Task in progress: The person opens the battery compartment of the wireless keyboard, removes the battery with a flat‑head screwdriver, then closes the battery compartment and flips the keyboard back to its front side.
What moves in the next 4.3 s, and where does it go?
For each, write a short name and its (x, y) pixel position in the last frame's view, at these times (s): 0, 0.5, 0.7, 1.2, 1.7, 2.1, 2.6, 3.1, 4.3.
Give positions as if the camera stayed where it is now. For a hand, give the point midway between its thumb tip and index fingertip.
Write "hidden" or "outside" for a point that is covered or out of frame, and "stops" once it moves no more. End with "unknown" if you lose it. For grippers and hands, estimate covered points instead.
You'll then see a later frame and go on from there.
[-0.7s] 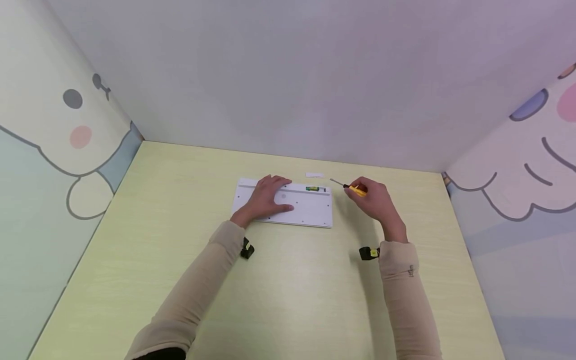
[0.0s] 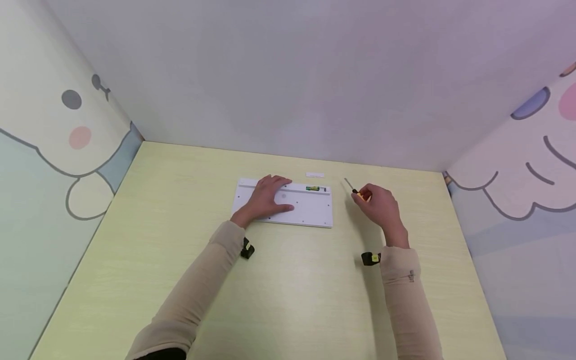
yellow-handled flat-head screwdriver: (356, 193) (359, 198) (359, 200) (359, 203) (355, 210) stops
right hand: (359, 197) (362, 203) (362, 204) (363, 206) (363, 198) (347, 187) (325, 189) (319, 190) (325, 187)

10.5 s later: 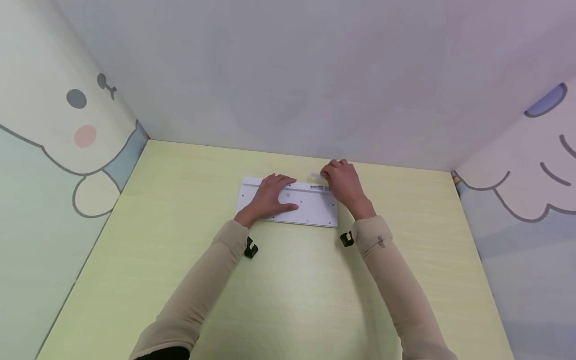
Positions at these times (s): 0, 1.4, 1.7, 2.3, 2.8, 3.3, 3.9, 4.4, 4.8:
right hand: (324, 174) (325, 185) (325, 186) stops

